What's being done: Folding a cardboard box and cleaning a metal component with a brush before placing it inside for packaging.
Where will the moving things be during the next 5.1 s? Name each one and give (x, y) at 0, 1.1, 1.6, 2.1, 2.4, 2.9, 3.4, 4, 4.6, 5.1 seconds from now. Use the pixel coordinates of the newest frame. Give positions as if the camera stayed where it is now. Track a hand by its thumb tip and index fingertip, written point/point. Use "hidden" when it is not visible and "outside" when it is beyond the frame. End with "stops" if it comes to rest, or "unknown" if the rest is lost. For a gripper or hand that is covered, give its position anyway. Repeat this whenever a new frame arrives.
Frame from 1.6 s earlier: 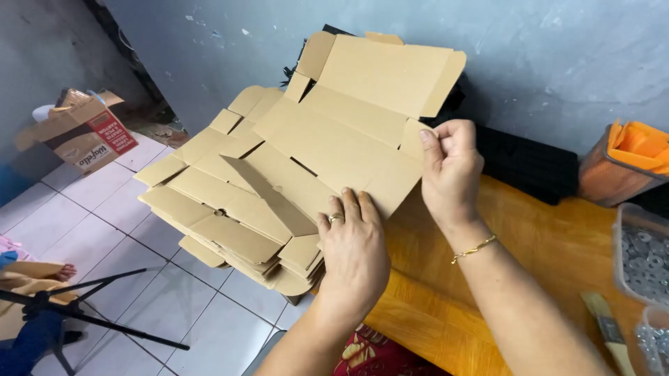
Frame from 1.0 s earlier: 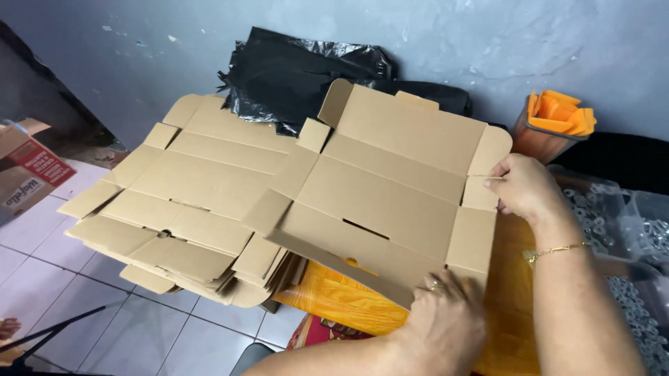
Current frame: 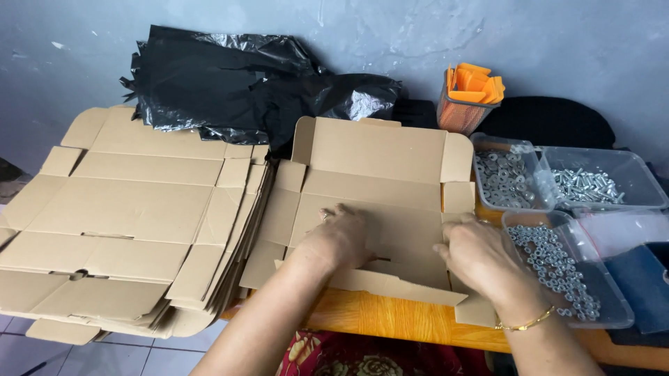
paintbrush with orange-tipped handle: (477, 317) (477, 317) (477, 317) (477, 317) (478, 293) (464, 233) (415, 240) (417, 193) (338, 154) (390, 156)
left hand: (372, 263)/(356, 216) (387, 292)/(366, 209) (392, 256)/(370, 204) (394, 256)/(371, 204) (392, 256)/(369, 205) (398, 252)/(373, 203) (368, 266)/(351, 206) (366, 239)/(335, 206) (366, 237)/(318, 179) (369, 233)/(335, 183)
right hand: (442, 250)/(439, 242) (492, 250)/(482, 238) (477, 255)/(471, 217) (498, 263)/(478, 232) (479, 273)/(475, 253) (457, 223)/(453, 199) (431, 261)/(398, 223) (403, 207)/(437, 223) (335, 155)/(336, 152) (385, 165)/(375, 155)

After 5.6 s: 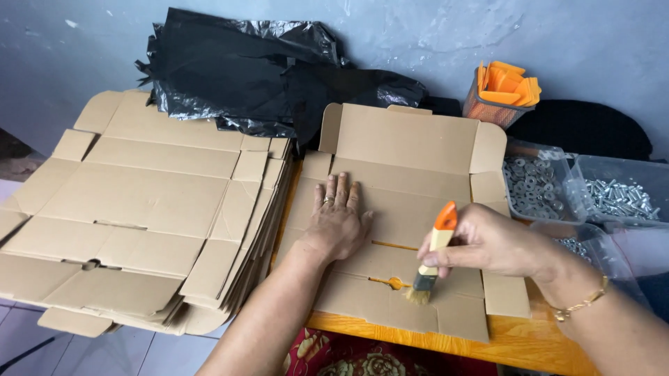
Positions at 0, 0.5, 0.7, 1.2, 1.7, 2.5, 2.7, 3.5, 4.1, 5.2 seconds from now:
paintbrush with orange-tipped handle: (435, 254) (479, 316) (458, 269) (506, 280) (483, 240) (444, 206) (389, 170) (395, 132) (358, 156) (439, 283)
left hand: (371, 212)/(355, 182) (377, 218)/(356, 184) (377, 218)/(356, 183) (380, 228)/(354, 183) (378, 252)/(372, 198) (376, 264)/(372, 211) (377, 263)/(373, 211) (376, 252)/(371, 211) (378, 253)/(372, 210) (379, 244)/(370, 208)
right hand: (425, 263)/(426, 269) (475, 328)/(479, 336) (448, 273)/(441, 276) (497, 290)/(491, 289) (479, 244)/(474, 231) (441, 212)/(435, 217) (381, 174)/(372, 161) (397, 137)/(383, 126) (362, 161)/(354, 154) (433, 292)/(428, 285)

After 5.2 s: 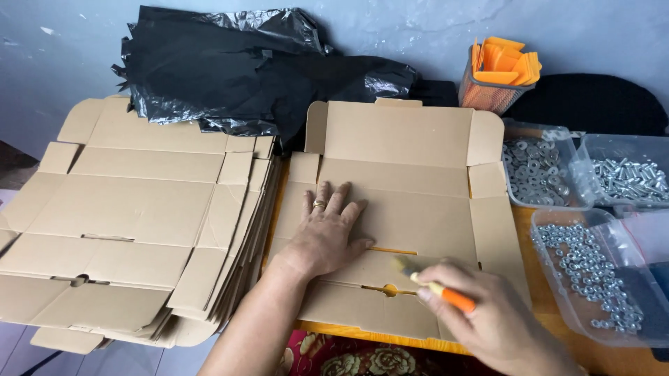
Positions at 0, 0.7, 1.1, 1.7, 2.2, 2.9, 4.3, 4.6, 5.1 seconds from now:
paintbrush with orange-tipped handle: (431, 284) (473, 300) (432, 317) (501, 264) (481, 171) (492, 256) (459, 302) (506, 321) (369, 301)
left hand: (371, 242)/(362, 204) (369, 239)/(363, 203) (370, 240)/(363, 204) (370, 240)/(364, 204) (369, 241)/(365, 202) (370, 240)/(365, 201) (367, 228)/(338, 192) (366, 246)/(338, 193) (351, 193)/(342, 196)
right hand: (423, 295)/(418, 287) (475, 312)/(461, 307) (433, 325)/(421, 321) (494, 266)/(493, 266) (476, 174)/(473, 167) (484, 268)/(473, 267) (456, 320)/(445, 295) (508, 339)/(491, 318) (374, 316)/(353, 292)

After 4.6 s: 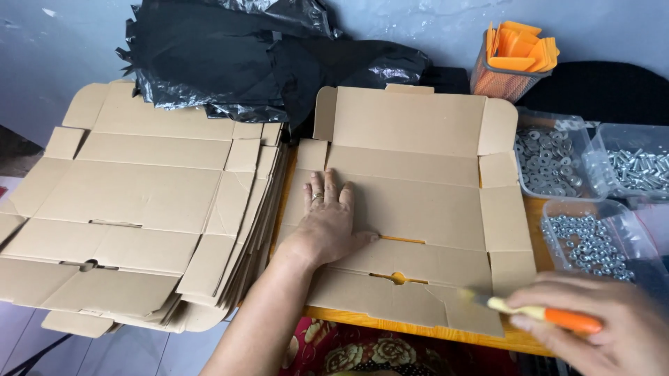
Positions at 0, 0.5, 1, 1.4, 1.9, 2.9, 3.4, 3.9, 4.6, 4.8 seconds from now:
paintbrush with orange-tipped handle: (520, 309) (382, 289) (360, 213) (342, 152) (358, 162) (472, 265) (507, 280) (553, 305) (643, 267) (628, 272)
left hand: (374, 235)/(346, 182) (362, 181)/(351, 184) (333, 154)/(305, 148) (323, 152)/(290, 143) (341, 161)/(315, 148) (384, 239)/(372, 187) (384, 240)/(371, 188) (379, 241)/(370, 189) (375, 238)/(367, 195) (374, 239)/(368, 194)
right hand: (521, 327)/(504, 306) (386, 303)/(365, 279) (362, 224)/(354, 222) (334, 167)/(337, 172) (349, 169)/(370, 174) (472, 286)/(461, 263) (497, 288)/(495, 286) (549, 307)/(535, 291) (647, 292)/(647, 269) (621, 293)/(630, 272)

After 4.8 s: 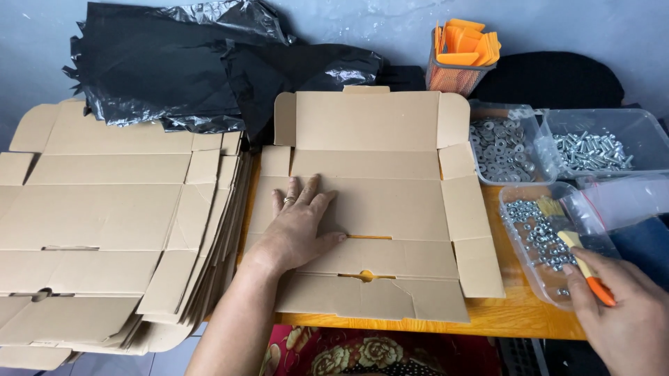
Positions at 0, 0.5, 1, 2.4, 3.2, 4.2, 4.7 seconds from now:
brown cardboard mailer box: (366, 208) (366, 208) (366, 208) (365, 204) (363, 199) (367, 189) (368, 185)
paintbrush with orange-tipped handle: (574, 248) (579, 252) (594, 256) (580, 257) stops
left hand: (340, 237)/(332, 194) (340, 236)/(331, 198) (342, 237)/(331, 198) (335, 218)/(330, 214) (327, 240)/(330, 241) (319, 228)/(308, 201) (317, 217)/(303, 190)
right hand: (572, 268)/(578, 247) (595, 291)/(601, 250) (594, 289)/(600, 262) (444, 307)/(434, 282) (454, 255)/(465, 221) (456, 241)/(481, 208) (507, 286)/(483, 251)

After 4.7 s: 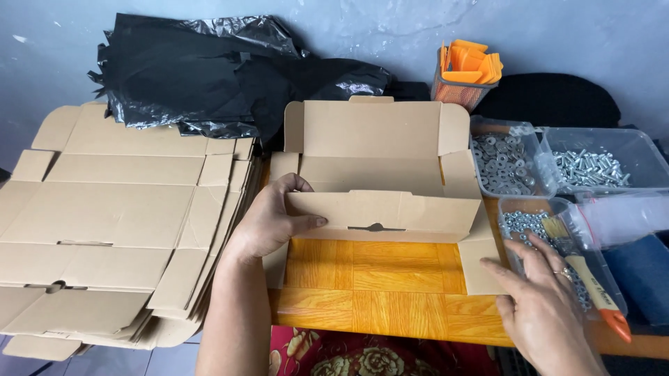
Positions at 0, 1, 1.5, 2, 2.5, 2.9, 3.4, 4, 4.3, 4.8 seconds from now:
brown cardboard mailer box: (374, 193) (374, 194) (373, 190) (369, 186) (367, 182) (378, 185) (384, 180) (382, 184) (384, 183) (382, 176)
left hand: (325, 222)/(311, 196) (324, 227)/(310, 207) (327, 218)/(309, 197) (324, 215)/(307, 195) (339, 211)/(325, 187) (335, 239)/(304, 181) (321, 235)/(272, 190) (272, 248)/(303, 229) (303, 234)/(294, 230) (290, 196)/(271, 198)
right hand: (507, 297)/(484, 261) (502, 213)/(509, 208) (487, 187)/(455, 188) (465, 225)/(511, 182) (438, 233)/(460, 188) (458, 236)/(481, 204) (469, 232)/(489, 206) (468, 233)/(489, 207) (470, 233)/(493, 208) (466, 237)/(485, 209)

